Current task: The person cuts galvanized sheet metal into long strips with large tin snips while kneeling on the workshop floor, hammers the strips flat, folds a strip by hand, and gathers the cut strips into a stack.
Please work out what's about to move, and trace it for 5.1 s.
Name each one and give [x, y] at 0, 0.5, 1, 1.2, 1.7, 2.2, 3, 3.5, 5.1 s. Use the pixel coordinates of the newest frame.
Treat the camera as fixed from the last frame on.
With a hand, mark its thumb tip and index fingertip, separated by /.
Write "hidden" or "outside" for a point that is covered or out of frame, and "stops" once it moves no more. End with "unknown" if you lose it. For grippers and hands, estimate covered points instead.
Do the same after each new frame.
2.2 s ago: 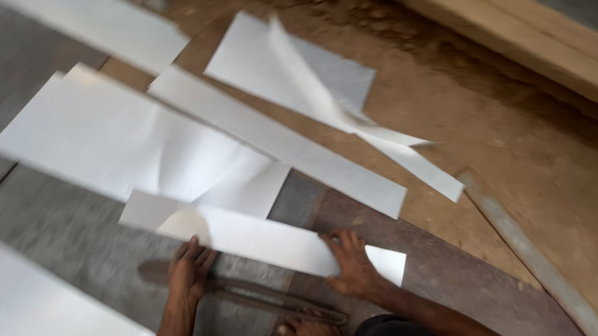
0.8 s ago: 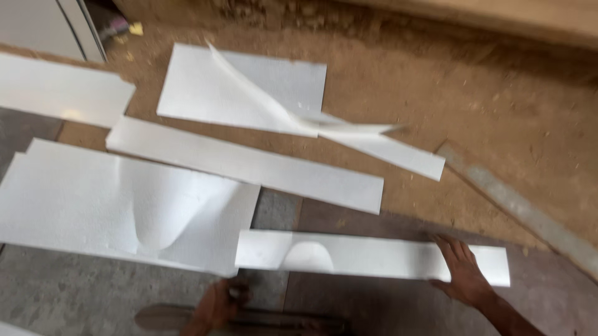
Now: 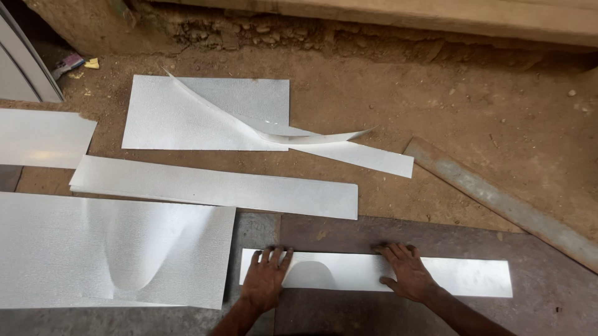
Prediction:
long metal strip with arched dent: [376, 273] [398, 271] [406, 275] [416, 274] [410, 272] stops
wide dented metal sheet: [103, 252] [103, 252] [103, 252] [103, 252] [103, 252] [103, 252] [103, 252] [102, 244] [121, 285]
left hand: [279, 290]/[288, 248] [304, 280]/[310, 243] [315, 287]/[318, 251] [327, 284]/[332, 251] outside/[240, 326] outside outside/[264, 319] [234, 298]/[234, 283] [318, 231]/[313, 207]
right hand: [382, 281]/[382, 249] [366, 274]/[374, 245] [356, 282]/[364, 248] [361, 279]/[368, 248] [346, 249]/[351, 222] [178, 42]/outside [320, 129]/[320, 117] [304, 145]/[303, 131] [408, 106]/[425, 83]

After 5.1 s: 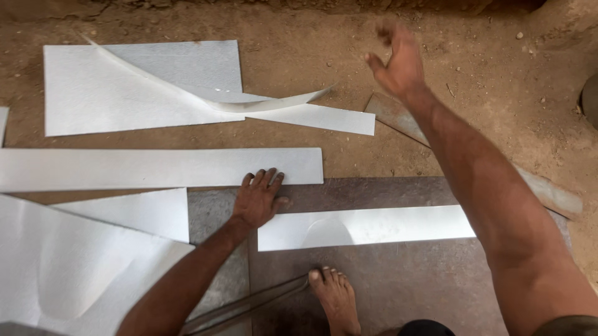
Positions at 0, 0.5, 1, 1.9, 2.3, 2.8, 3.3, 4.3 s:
wooden-handled hammer: hidden hidden [412, 117] [401, 288] [379, 269] [377, 268] [374, 262] [364, 251]
left hand: [286, 199]/[279, 176] [296, 195]/[292, 171] [294, 200]/[291, 178] [321, 255]/[318, 230] [321, 254]/[317, 230] [321, 254]/[319, 229] [321, 253]/[314, 226] [312, 260]/[308, 242]

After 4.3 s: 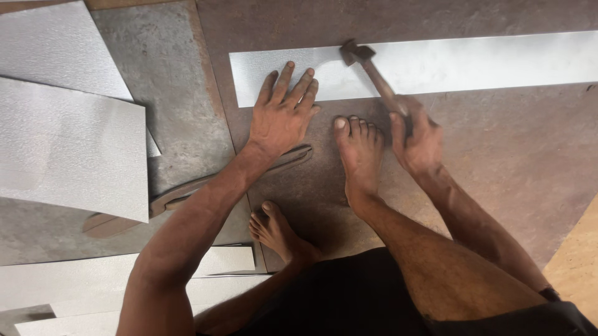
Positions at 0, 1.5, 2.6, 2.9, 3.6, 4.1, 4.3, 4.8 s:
wooden-handled hammer: [389, 97] [372, 112] [360, 126] [363, 128] [369, 124] [377, 115] [391, 102] [401, 103]
left hand: [318, 111]/[312, 86] [309, 106]/[295, 69] [313, 123]/[291, 50] [309, 127]/[292, 50] [311, 125]/[294, 51] [311, 129]/[302, 57] [310, 122]/[313, 64] [320, 121]/[307, 84]
right hand: [399, 117]/[405, 103] [384, 126]/[391, 112] [373, 143]/[375, 125] [376, 147]/[380, 130] [375, 134]/[384, 124] [387, 127]/[395, 116] [397, 120]/[404, 105] [405, 120]/[411, 107]

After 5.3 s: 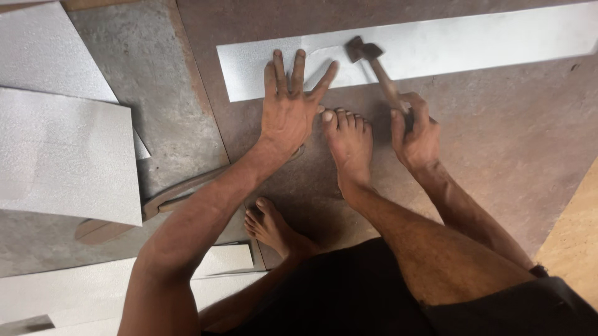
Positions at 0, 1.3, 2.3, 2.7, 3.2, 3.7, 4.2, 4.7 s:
long metal strip with arched dent: [413, 49] [413, 49] [399, 76] [400, 68] [415, 72] [398, 71] [401, 68] [393, 49]
wooden-handled hammer: [394, 98] [403, 125] [428, 149] stops
left hand: [321, 108]/[318, 67] [325, 103]/[317, 69] [293, 117]/[288, 83] [285, 108]/[263, 49] [268, 64]/[261, 50] [288, 58]/[263, 70] [303, 58]/[274, 74] [238, 44]/[215, 9]
right hand: [399, 112]/[408, 99] [409, 139]/[418, 127] [387, 113]/[404, 71] [385, 106]/[402, 46] [386, 71]/[397, 51] [391, 66]/[408, 43] [391, 64]/[404, 43] [393, 73]/[407, 8]

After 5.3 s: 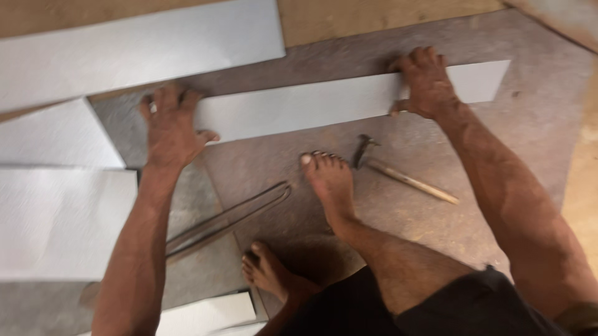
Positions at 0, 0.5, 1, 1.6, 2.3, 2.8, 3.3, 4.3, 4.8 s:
long metal strip with arched dent: [341, 101] [380, 66] stops
wooden-handled hammer: [406, 179] [406, 179] [401, 161] [379, 110] [381, 126] [373, 123] [375, 101] [358, 95] [344, 102]
left hand: [216, 139]/[195, 98] [266, 141]/[263, 123] [320, 124]/[314, 97] [316, 126]/[315, 97] [318, 132]/[323, 101] [318, 132]/[322, 102] [321, 129]/[324, 100] [321, 124]/[319, 99] [319, 132]/[316, 105]
right hand: [389, 113]/[392, 63] [430, 129]/[443, 118] [403, 169]/[405, 163] [381, 125]/[385, 106] [386, 142]/[392, 124] [378, 140]/[384, 121] [382, 118]/[385, 102] [365, 108]/[366, 94] [353, 115]/[356, 98]

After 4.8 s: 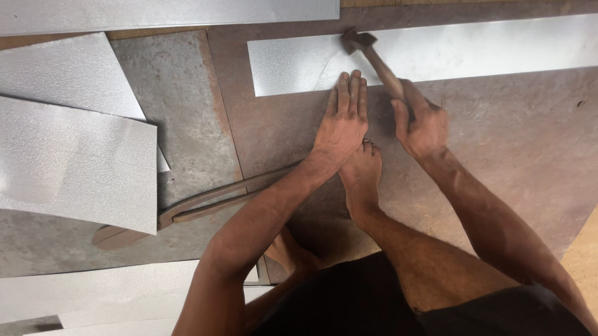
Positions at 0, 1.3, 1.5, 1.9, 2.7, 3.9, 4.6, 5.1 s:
long metal strip with arched dent: [437, 52] [437, 52] [437, 52] [437, 52] [437, 52] [423, 54] outside [75, 299]
wooden-handled hammer: [392, 84] [373, 105] [373, 103] [394, 85] [401, 84] [430, 151] hidden hidden
left hand: [355, 112]/[359, 82] [366, 118]/[360, 81] [369, 122]/[360, 85] [379, 125]/[361, 82] [378, 128]/[361, 82] [246, 250]/[245, 239] [230, 250]/[183, 196] [169, 291]/[172, 282]
right hand: [399, 101]/[405, 82] [379, 119]/[384, 99] [380, 117]/[385, 98] [400, 93]/[403, 78] [405, 97]/[414, 83] [419, 78]/[434, 34] [12, 131]/outside [78, 210]/[66, 193]

